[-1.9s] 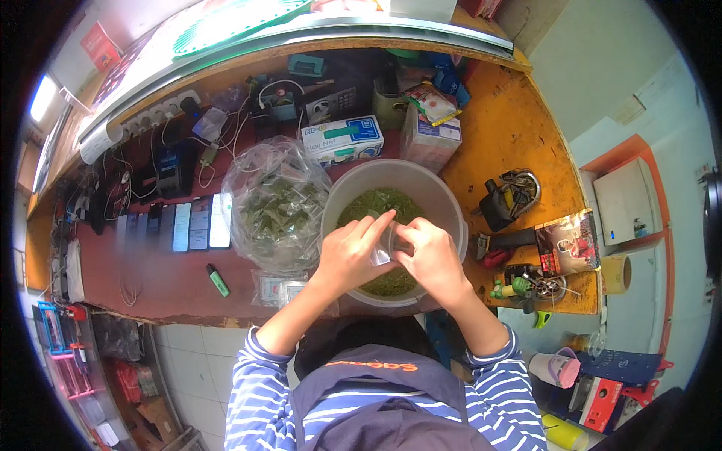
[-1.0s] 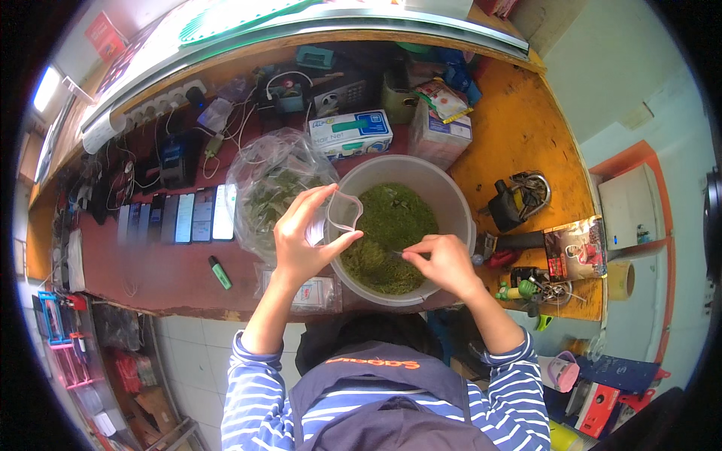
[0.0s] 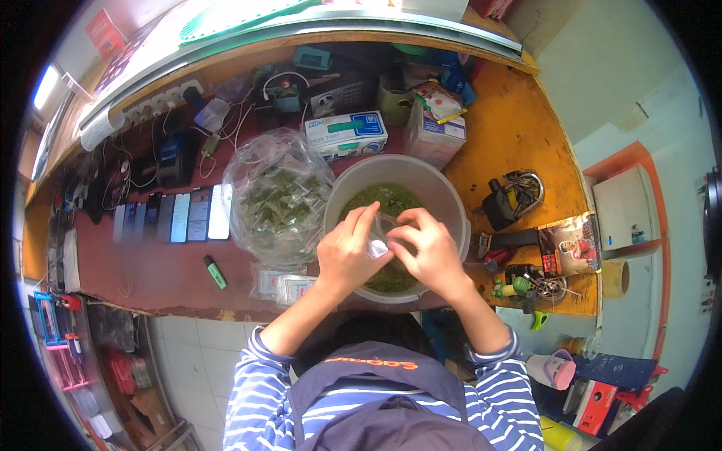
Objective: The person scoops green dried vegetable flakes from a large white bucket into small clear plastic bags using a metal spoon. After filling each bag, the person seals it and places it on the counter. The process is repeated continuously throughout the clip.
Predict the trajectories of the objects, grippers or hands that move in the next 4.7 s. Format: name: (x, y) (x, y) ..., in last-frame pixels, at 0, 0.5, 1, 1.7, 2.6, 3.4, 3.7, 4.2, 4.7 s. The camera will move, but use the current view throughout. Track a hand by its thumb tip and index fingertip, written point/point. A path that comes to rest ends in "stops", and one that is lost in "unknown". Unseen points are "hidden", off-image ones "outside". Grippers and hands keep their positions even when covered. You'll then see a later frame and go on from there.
metal spoon: (438, 222) (427, 216) (427, 216) (427, 216) (427, 216) (425, 232) (412, 264) (421, 256) (423, 228)
small clear zip bag: (384, 231) (386, 243) (342, 210) hidden hidden hidden hidden hidden hidden
small clear zip bag: hidden hidden hidden (389, 225) (391, 247) (355, 219) (352, 217) (349, 214) (380, 230)
bunch of empty zip bags: (376, 248) (343, 238) (295, 226) (346, 234) (365, 256) (334, 237) (329, 236) (325, 232) (360, 237)
left hand: (390, 247)/(374, 202) (373, 236)/(375, 234) (318, 202)/(314, 196) (371, 227)/(376, 210) (386, 259)/(373, 250) (359, 235)/(350, 192) (355, 235)/(346, 187) (357, 234)/(345, 189) (386, 249)/(374, 210)
right hand: (396, 247)/(398, 233) (400, 247)/(401, 242) (398, 235)/(403, 235) (414, 229)/(412, 220) (407, 253)/(413, 258) (414, 239)/(407, 234) (411, 271)/(412, 268) (431, 256)/(433, 252) (446, 240)/(451, 228)

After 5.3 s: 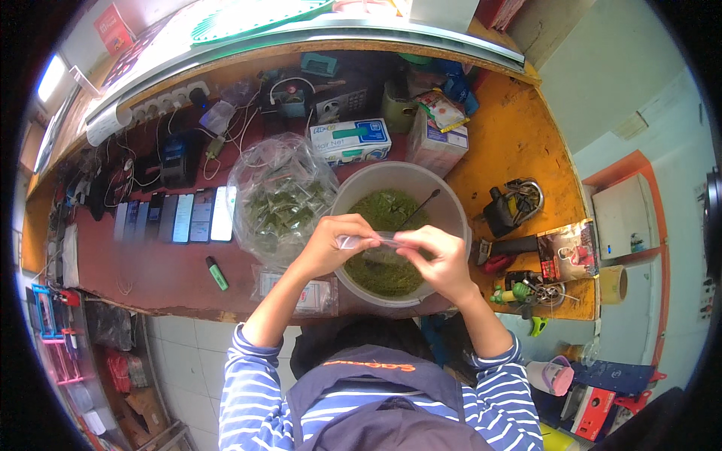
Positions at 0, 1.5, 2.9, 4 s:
metal spoon: (415, 212) (415, 212) (408, 242) (435, 230)
small clear zip bag: hidden (380, 235) (361, 219) (371, 234)
bunch of empty zip bags: (349, 241) (365, 260) hidden hidden
left hand: (377, 248)/(381, 237) (387, 246)/(386, 240) (370, 239)/(355, 196) (379, 254)/(369, 214)
right hand: (403, 251)/(399, 242) (405, 250)/(408, 250) (413, 239)/(401, 239) (451, 244)/(458, 237)

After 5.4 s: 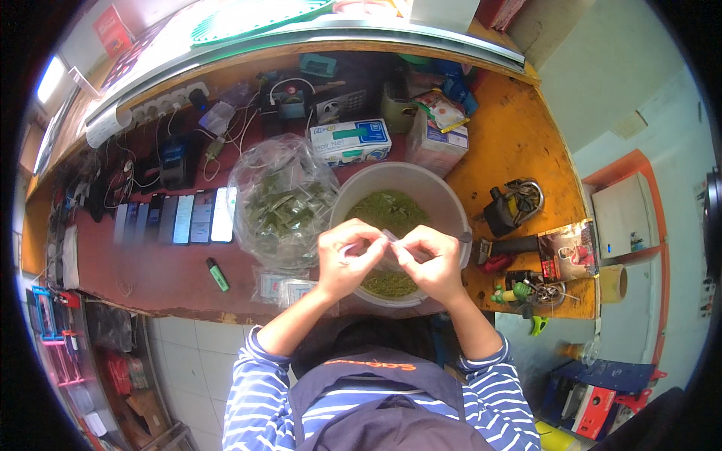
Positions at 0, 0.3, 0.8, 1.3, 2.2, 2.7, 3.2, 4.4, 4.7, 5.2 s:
metal spoon: (460, 238) (460, 238) (460, 238) (460, 238) (424, 245) (413, 268) (422, 266) (428, 232) (430, 230) (417, 230)
small clear zip bag: hidden hidden (399, 225) (394, 241) (364, 223) (355, 218) (355, 221) (360, 224) (384, 231) (382, 242)
left hand: (378, 237)/(377, 236) (288, 180)/(277, 163) (384, 243)/(377, 229) (393, 264)/(379, 264) (375, 244)/(364, 198) (375, 242)/(355, 188) (368, 243)/(351, 198) (366, 245)/(357, 201) (398, 253)/(388, 208) (383, 245)/(378, 215)
right hand: (400, 249)/(404, 251) (412, 239)/(413, 238) (408, 247)/(415, 249) (410, 247)/(416, 254) (411, 253)/(405, 250) (417, 269)/(417, 263) (386, 273)/(390, 269) (437, 240)/(438, 234) (444, 241)/(444, 233) (397, 245)/(395, 236)

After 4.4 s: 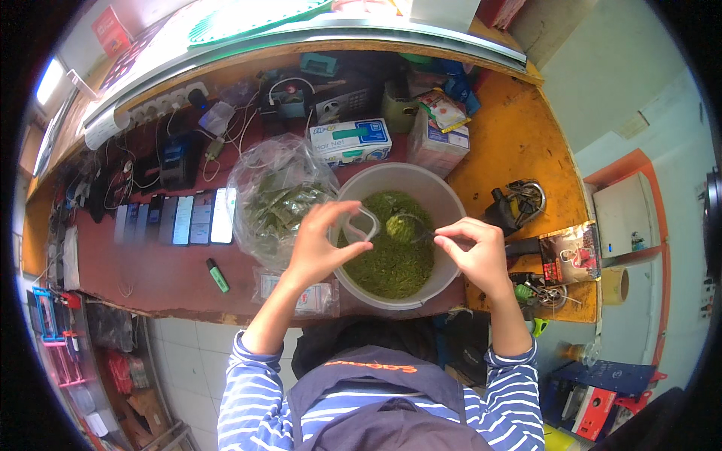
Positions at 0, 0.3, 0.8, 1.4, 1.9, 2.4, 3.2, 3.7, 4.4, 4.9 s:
metal spoon: (429, 233) (430, 232) (421, 230) (411, 228) stops
small clear zip bag: (360, 225) (384, 232) (382, 244) (389, 252) hidden hidden hidden hidden hidden hidden
bunch of empty zip bags: hidden hidden hidden hidden hidden hidden hidden (344, 313) (354, 317) (366, 341)
labelled packet of zip bags: (311, 297) (311, 297) (311, 297) (311, 297) (311, 297) (330, 300) (332, 305) (331, 304) (330, 300) (308, 292)
left hand: (366, 247)/(357, 203) (398, 255)/(388, 210) (383, 247)/(378, 216) (381, 243)/(380, 241) (296, 268)/(295, 255) (349, 323)/(344, 289) (351, 331)/(343, 292) (351, 329)/(344, 293) (335, 320)/(331, 286) (359, 363)/(363, 335)
right hand: (438, 242)/(439, 236) (445, 244)/(445, 235) (397, 247)/(395, 238) (395, 250)/(396, 249) (381, 348)/(368, 343) (360, 312)/(362, 302) (348, 308)/(352, 295) (344, 309)/(347, 299) (352, 309)/(355, 298) (367, 345)/(366, 335)

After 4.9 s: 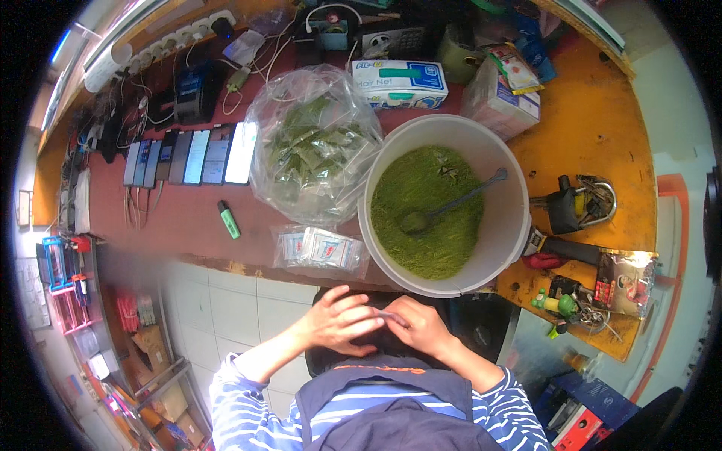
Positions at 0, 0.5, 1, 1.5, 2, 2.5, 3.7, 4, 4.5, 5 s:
metal spoon: (455, 202) (455, 202) (455, 202) (455, 202) (455, 202) (455, 202) (482, 178) (429, 197) (471, 210) (491, 211)
small clear zip bag: hidden hidden hidden hidden (445, 207) (443, 212) (326, 184) (326, 200) (340, 225) (347, 209)
bunch of empty zip bags: (386, 316) (400, 274) (429, 280) (442, 237) (418, 243) (416, 244) (290, 204) (293, 220) (307, 245) (313, 227)
left hand: (373, 338)/(385, 311) (414, 305)/(441, 252) (451, 255)/(466, 262) (460, 234)/(465, 228) (452, 243)/(444, 234) (435, 235)/(424, 229) (357, 218)/(318, 142) (356, 234)/(316, 162) (365, 256)/(326, 185) (373, 242)/(336, 165)
right hand: (386, 320)/(388, 309) (437, 294)/(444, 226) (439, 270)/(446, 242) (453, 245)/(457, 237) (440, 241)/(456, 247) (465, 226)/(470, 228) (453, 176)/(456, 172) (421, 202)/(412, 191) (462, 214)/(448, 206) (478, 213)/(474, 212)

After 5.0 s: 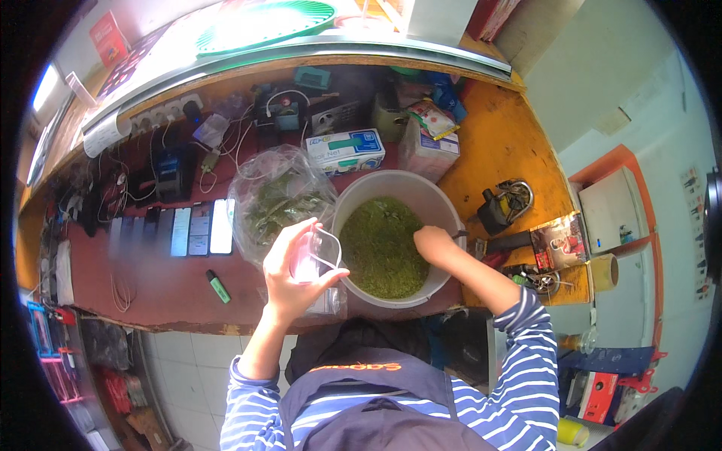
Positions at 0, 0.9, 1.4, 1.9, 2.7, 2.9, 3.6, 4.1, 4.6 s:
metal spoon: (438, 239) (421, 256) (422, 266) (430, 236) (444, 233) stops
small clear zip bag: (325, 249) (338, 241) (353, 239) (388, 244) (391, 256) (397, 252) hidden hidden hidden
small clear zip bag: hidden hidden hidden hidden hidden hidden hidden (383, 224) (387, 254)
bunch of empty zip bags: (303, 266) (317, 256) (330, 253) (373, 257) (352, 249) (356, 251) (334, 228) (349, 257) (379, 271)
left hand: (348, 271)/(313, 219) (355, 263)/(331, 214) (363, 260)/(346, 215) (395, 265)/(382, 226) (378, 249)/(378, 244) (384, 248)/(383, 245) (346, 219)/(347, 208) (377, 247)/(371, 243) (387, 265)/(379, 263)
right hand: (427, 244)/(424, 244) (431, 266)/(421, 261) (424, 268)/(425, 264) (439, 250)/(438, 240) (405, 250)/(404, 248) (408, 253)/(407, 252) (370, 241)/(375, 230) (399, 249)/(403, 245) (401, 253)/(406, 259)

